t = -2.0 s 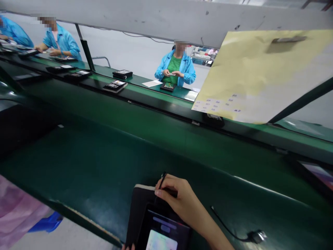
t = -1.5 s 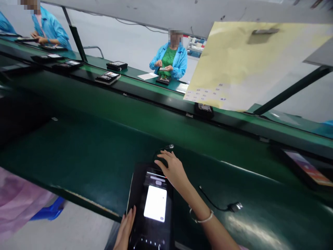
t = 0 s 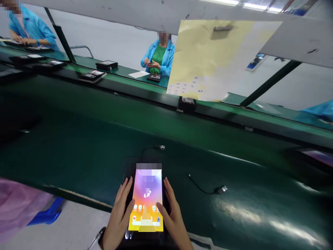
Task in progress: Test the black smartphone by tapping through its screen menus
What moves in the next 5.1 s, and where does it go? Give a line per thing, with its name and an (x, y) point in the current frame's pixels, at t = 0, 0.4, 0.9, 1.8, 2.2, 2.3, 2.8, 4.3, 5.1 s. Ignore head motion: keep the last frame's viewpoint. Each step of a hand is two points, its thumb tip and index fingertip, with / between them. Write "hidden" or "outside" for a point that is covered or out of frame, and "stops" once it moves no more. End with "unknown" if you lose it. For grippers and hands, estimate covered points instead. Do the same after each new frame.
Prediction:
left hand: (131, 197)/(131, 180) (130, 197)/(131, 180) (130, 197)/(131, 181) (130, 196)/(131, 180) (129, 196)/(130, 180) (129, 195)/(130, 180) (129, 189)/(125, 181) (128, 196)/(128, 181) (130, 197)/(131, 181)
right hand: (160, 201)/(166, 182) (152, 206)/(162, 182) (166, 195)/(168, 180) (169, 180)/(163, 170) (170, 182)/(165, 172) (170, 183)/(165, 173) (171, 187)/(164, 180) (168, 182)/(163, 174) (161, 191)/(165, 173)

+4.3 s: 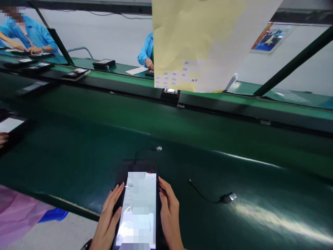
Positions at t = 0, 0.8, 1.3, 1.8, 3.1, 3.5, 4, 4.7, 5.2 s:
black smartphone: (139, 209) (139, 210) (138, 210) (137, 211) (138, 210) (137, 210) (142, 210) (157, 238) (158, 241)
short black USB adapter cable: (145, 149) (145, 149) (145, 149) (145, 149) (145, 149) (145, 149) (145, 149) (155, 155) (157, 154)
left hand: (119, 204)/(120, 187) (120, 205)/(122, 188) (120, 205)/(122, 187) (120, 206)/(123, 187) (121, 205)/(122, 187) (119, 206)/(122, 188) (124, 207)/(125, 191) (124, 241)/(129, 201) outside/(128, 207)
right hand: (162, 190)/(157, 180) (154, 200)/(160, 179) (138, 227)/(153, 185) (143, 221)/(155, 186) (157, 203)/(155, 188) (149, 202)/(145, 185) (159, 199)/(159, 191) (182, 210)/(165, 205) (185, 211)/(163, 208)

